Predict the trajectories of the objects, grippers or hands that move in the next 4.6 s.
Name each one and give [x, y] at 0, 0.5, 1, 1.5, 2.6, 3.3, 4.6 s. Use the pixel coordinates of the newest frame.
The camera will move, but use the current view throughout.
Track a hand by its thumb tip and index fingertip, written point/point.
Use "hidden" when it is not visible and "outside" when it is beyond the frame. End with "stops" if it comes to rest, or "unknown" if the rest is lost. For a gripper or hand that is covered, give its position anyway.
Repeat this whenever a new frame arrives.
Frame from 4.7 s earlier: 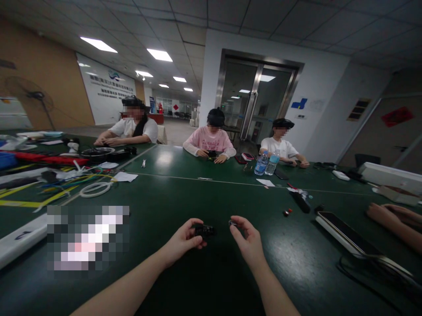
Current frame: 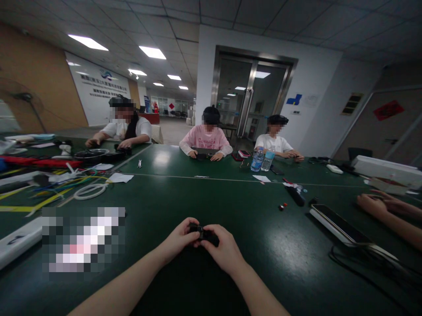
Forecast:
small silver battery: [202, 233] [202, 234] [202, 231] [204, 228] [205, 228] [206, 232] [223, 218]
right hand: [204, 242]/[202, 231] [204, 242]/[201, 233] [208, 236]/[203, 229] [211, 233]/[205, 225] [210, 235]/[205, 225] [205, 240]/[203, 233] [222, 222]/[222, 215]

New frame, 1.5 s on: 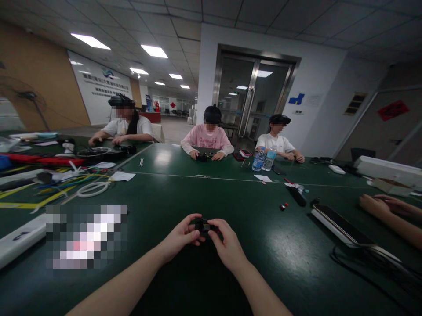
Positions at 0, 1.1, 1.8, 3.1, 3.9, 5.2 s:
small silver battery: [206, 226] [206, 227] [207, 231] [224, 217] [228, 214] [208, 233]
right hand: [212, 232]/[207, 224] [211, 234]/[207, 224] [206, 239]/[204, 231] [224, 221]/[223, 214] [228, 218]/[229, 211] [207, 240]/[206, 231]

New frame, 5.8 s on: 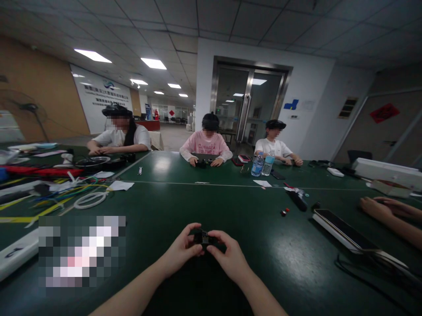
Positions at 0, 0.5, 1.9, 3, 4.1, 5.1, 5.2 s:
small silver battery: [205, 240] [204, 242] [208, 241] [218, 230] [229, 223] [207, 237] [207, 237]
right hand: [209, 248]/[206, 235] [209, 250]/[204, 239] [208, 248]/[207, 241] [218, 234]/[218, 227] [229, 227]/[230, 216] [208, 247]/[205, 239] [208, 248]/[205, 240]

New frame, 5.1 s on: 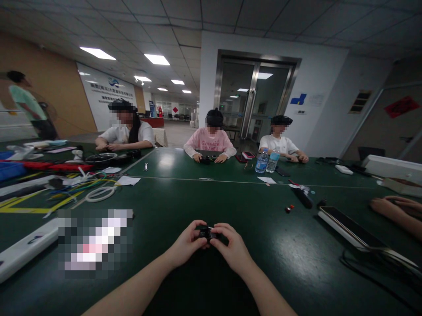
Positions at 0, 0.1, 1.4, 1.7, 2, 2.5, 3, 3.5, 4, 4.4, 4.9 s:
left hand: [207, 240]/[207, 227] [207, 240]/[207, 227] [205, 236]/[204, 218] [206, 235]/[204, 222] [205, 234]/[203, 221] [204, 234]/[203, 217] [204, 234]/[204, 222] stops
right hand: [213, 241]/[210, 233] [213, 241]/[209, 234] [215, 238]/[211, 225] [215, 238]/[212, 224] [214, 238]/[212, 224] [215, 238]/[213, 224] [215, 237]/[213, 225] [214, 237]/[212, 225] [213, 241]/[209, 229] [212, 241]/[209, 232] [215, 236]/[213, 230]

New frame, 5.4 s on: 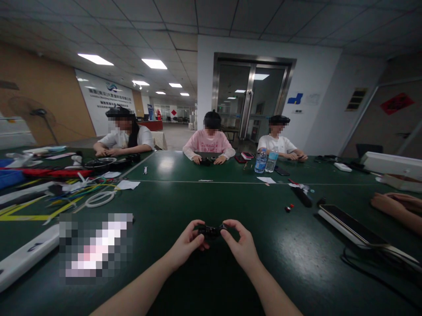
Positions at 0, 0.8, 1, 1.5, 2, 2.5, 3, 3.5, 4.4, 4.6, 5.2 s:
small silver battery: [223, 226] [233, 220] [229, 223] [211, 231] [210, 234] [210, 235] [209, 235] [210, 235] [213, 237] [214, 235] [227, 222]
right hand: [224, 231]/[223, 224] [233, 224]/[232, 217] [228, 227]/[228, 219] [213, 241]/[210, 233] [213, 242]/[210, 229] [214, 240]/[211, 230] [214, 241]/[211, 233] [213, 242]/[211, 231] [213, 243]/[210, 236] [214, 240]/[213, 234] [228, 225]/[227, 219]

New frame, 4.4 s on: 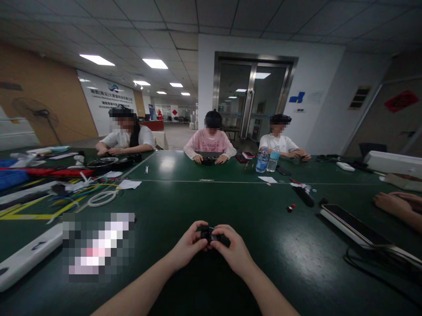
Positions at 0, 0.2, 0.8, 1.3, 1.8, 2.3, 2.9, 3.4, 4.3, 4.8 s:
small silver battery: [214, 237] [215, 235] [228, 221] [235, 217] [232, 220] [216, 231] [211, 232] stops
right hand: [214, 242]/[211, 236] [215, 239]/[213, 234] [228, 225]/[228, 218] [236, 221]/[235, 212] [231, 223]/[231, 216] [218, 237]/[216, 230] [214, 244]/[210, 233] [216, 242]/[211, 230] [216, 241]/[211, 235] [217, 241]/[213, 230]

